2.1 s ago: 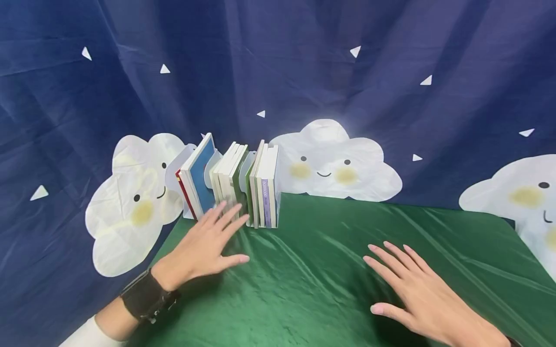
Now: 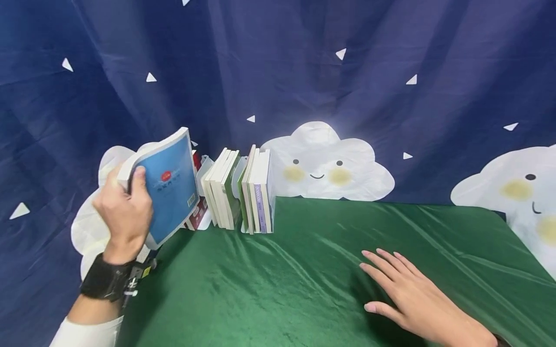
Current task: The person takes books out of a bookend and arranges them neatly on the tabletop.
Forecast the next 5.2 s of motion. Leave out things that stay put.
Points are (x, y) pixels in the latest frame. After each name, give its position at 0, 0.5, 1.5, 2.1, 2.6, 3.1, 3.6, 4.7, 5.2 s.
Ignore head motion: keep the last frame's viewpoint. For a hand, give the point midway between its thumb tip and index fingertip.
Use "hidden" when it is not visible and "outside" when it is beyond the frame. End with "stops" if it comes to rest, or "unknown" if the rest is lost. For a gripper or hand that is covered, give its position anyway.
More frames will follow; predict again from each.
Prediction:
blue book: (167, 187) (212, 242) (311, 291) (318, 256) (323, 211) (306, 208) (300, 216) (300, 227) (300, 227)
left hand: (134, 164) (167, 204) (286, 243) (291, 214) (247, 189) (181, 180) (165, 189) (188, 196) (188, 198)
right hand: (364, 288) (366, 281) (334, 293) (341, 251) (341, 203) (320, 198) (312, 206) (320, 220) (320, 222)

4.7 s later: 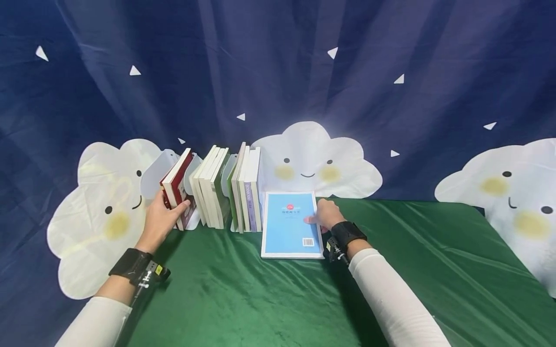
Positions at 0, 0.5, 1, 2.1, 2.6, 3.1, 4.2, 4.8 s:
red book: (179, 186) (180, 185) (169, 183) (144, 159) (190, 183) (255, 224) (293, 241) (346, 214)
left hand: (176, 195) (176, 198) (159, 194) (132, 175) (178, 194) (238, 225) (263, 234) (217, 205)
right hand: (310, 218) (310, 220) (310, 222) (307, 226) (307, 222) (299, 225) (312, 228) (359, 204)

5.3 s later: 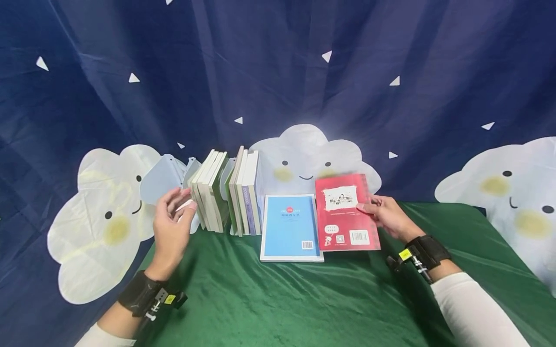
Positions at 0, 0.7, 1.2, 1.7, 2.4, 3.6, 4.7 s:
red book: (347, 213) (344, 219) (342, 224) stops
green book with yellow label: (197, 188) (197, 188) (197, 188) (197, 188) (198, 190) (199, 200) (164, 208)
left hand: (184, 196) (183, 197) (189, 195) (195, 197) (203, 196) (204, 205) (158, 217)
right hand: (359, 203) (354, 211) (360, 222) (362, 225) (362, 226) (362, 226) (354, 237)

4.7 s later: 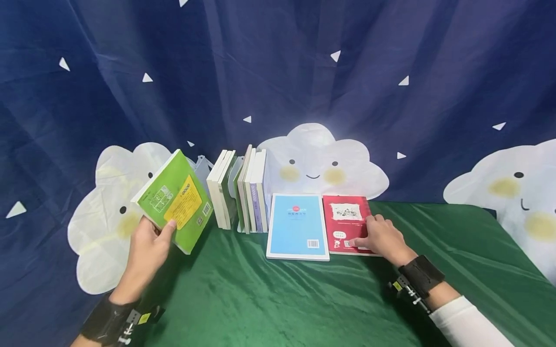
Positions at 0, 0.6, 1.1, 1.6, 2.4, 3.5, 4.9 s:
green book with yellow label: (176, 202) (185, 209) (237, 229) (285, 252) (307, 268) (400, 209) (408, 224)
left hand: (169, 213) (179, 225) (227, 238) (271, 257) (282, 264) (209, 203) (207, 201)
right hand: (361, 236) (340, 235) (322, 236) (314, 252) (330, 258) (418, 203) (419, 215)

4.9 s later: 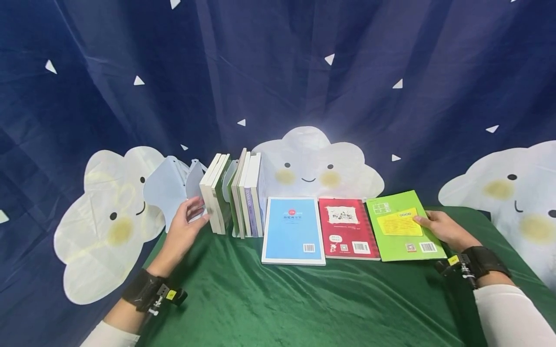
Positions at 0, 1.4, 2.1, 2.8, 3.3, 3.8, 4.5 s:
pink book: (208, 192) (208, 192) (210, 191) (209, 198) (204, 205) (190, 207) (183, 219)
left hand: (201, 206) (207, 204) (217, 201) (213, 207) (203, 219) (186, 225) (174, 235)
right hand: (415, 217) (417, 238) (416, 240) (409, 249) (394, 260) (388, 257) (380, 257)

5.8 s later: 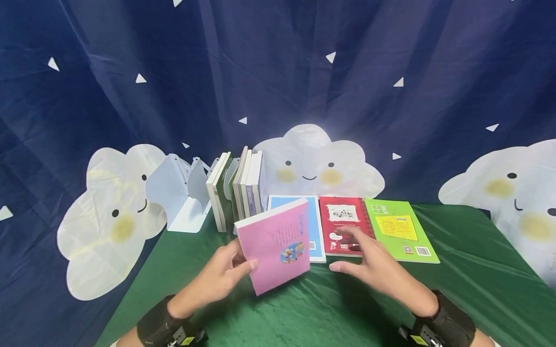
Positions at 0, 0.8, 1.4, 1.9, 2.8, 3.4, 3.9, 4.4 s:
pink book: (275, 246) (313, 266) (357, 250) (410, 229) (456, 213) (458, 220) (457, 225) hidden
left hand: (260, 251) (294, 269) (298, 263) (273, 245) (229, 221) (216, 211) stops
right hand: (335, 251) (329, 260) (378, 247) (437, 224) (479, 196) (483, 200) (482, 203) unknown

